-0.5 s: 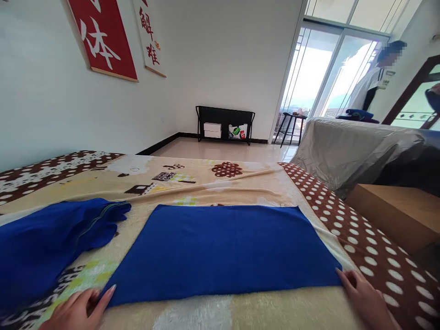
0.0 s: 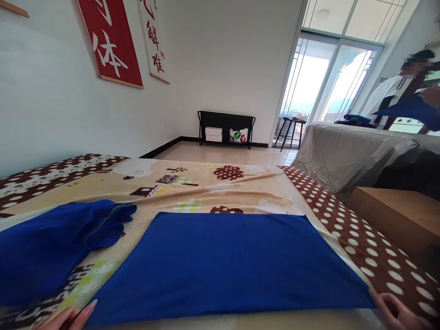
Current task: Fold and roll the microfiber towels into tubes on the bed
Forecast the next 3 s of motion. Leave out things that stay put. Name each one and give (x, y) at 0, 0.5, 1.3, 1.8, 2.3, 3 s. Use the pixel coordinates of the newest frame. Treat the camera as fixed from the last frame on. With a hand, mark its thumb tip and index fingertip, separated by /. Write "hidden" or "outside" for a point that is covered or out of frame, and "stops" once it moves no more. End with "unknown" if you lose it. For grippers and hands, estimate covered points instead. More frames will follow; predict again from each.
blue microfiber towel: (234, 258) (232, 270) stops
right hand: (371, 293)/(376, 304) (302, 255)/(299, 241) (299, 229)/(297, 218) (279, 293)/(276, 264) (308, 300)/(309, 273) (303, 230)/(302, 222)

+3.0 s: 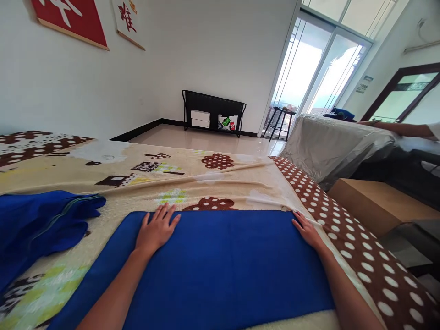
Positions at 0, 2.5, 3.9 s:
blue microfiber towel: (217, 262) (233, 248) (243, 180)
left hand: (178, 216)/(176, 205) (231, 175)/(224, 180) (148, 77)/(131, 71)

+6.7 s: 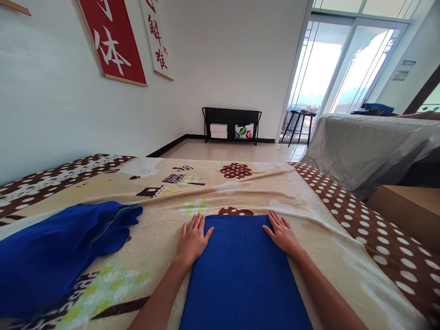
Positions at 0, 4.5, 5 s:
blue microfiber towel: (242, 273) (243, 284) (242, 282)
right hand: (266, 225)/(270, 212) outside outside

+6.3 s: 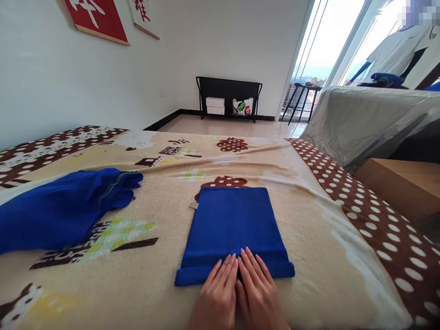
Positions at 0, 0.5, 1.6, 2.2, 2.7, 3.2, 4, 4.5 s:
blue microfiber towel: (234, 237) (235, 239) (234, 227) (233, 227) (234, 226) (234, 226) (234, 243) (234, 242)
left hand: (225, 283)/(236, 261) (223, 278)/(237, 255) (199, 256)/(209, 243) (226, 263)/(234, 243) (211, 256)/(221, 237) (191, 256)/(199, 236) (174, 276)/(186, 261) (207, 271)/(212, 253)
right hand: (249, 279)/(243, 257) (252, 280)/(242, 259) (272, 257)/(263, 245) (253, 259)/(248, 243) (260, 254)/(255, 240) (279, 254)/(275, 236) (291, 268)/(285, 264) (264, 271)/(262, 249)

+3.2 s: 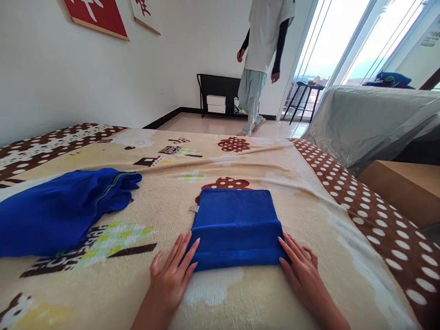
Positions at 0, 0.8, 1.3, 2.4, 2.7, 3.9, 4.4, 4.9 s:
blue microfiber towel: (236, 231) (237, 250) (236, 248) (236, 245) (236, 242) (235, 238) (236, 246) (237, 240)
left hand: (191, 263)/(199, 242) (172, 285)/(185, 269) (208, 280)/(213, 261) (197, 270)/(200, 249) (228, 270)/(236, 249) (236, 265)/(243, 244) (187, 273)/(199, 255) (184, 270)/(198, 258)
right hand: (283, 261)/(279, 241) (296, 277)/(290, 272) (268, 280)/(266, 255) (276, 264)/(274, 246) (244, 268)/(238, 250) (246, 263)/(242, 244) (289, 270)/(280, 252) (289, 268)/(276, 251)

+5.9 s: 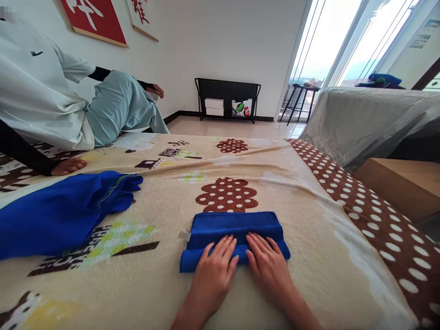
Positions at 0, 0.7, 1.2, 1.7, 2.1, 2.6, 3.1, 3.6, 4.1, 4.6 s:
blue microfiber towel: (236, 237) (235, 243) (235, 241) (233, 240) (233, 238) (235, 242) (235, 241) (235, 224) (234, 223) (304, 256)
left hand: (231, 258)/(236, 241) (204, 217)/(203, 216) (201, 208)/(201, 209) (198, 221)/(204, 209) (185, 274)/(202, 258) (207, 263)/(220, 246) (202, 269)/(215, 247) (230, 232)/(234, 216) (214, 229)/(214, 215) (263, 291)/(258, 273)
right hand: (252, 253)/(246, 238) (268, 213)/(269, 214) (270, 207)/(271, 208) (272, 225)/(265, 212) (283, 261)/(270, 249) (271, 254)/(259, 243) (278, 261)/(266, 241) (243, 234)/(236, 216) (259, 227)/(252, 214) (383, 306)/(338, 222)

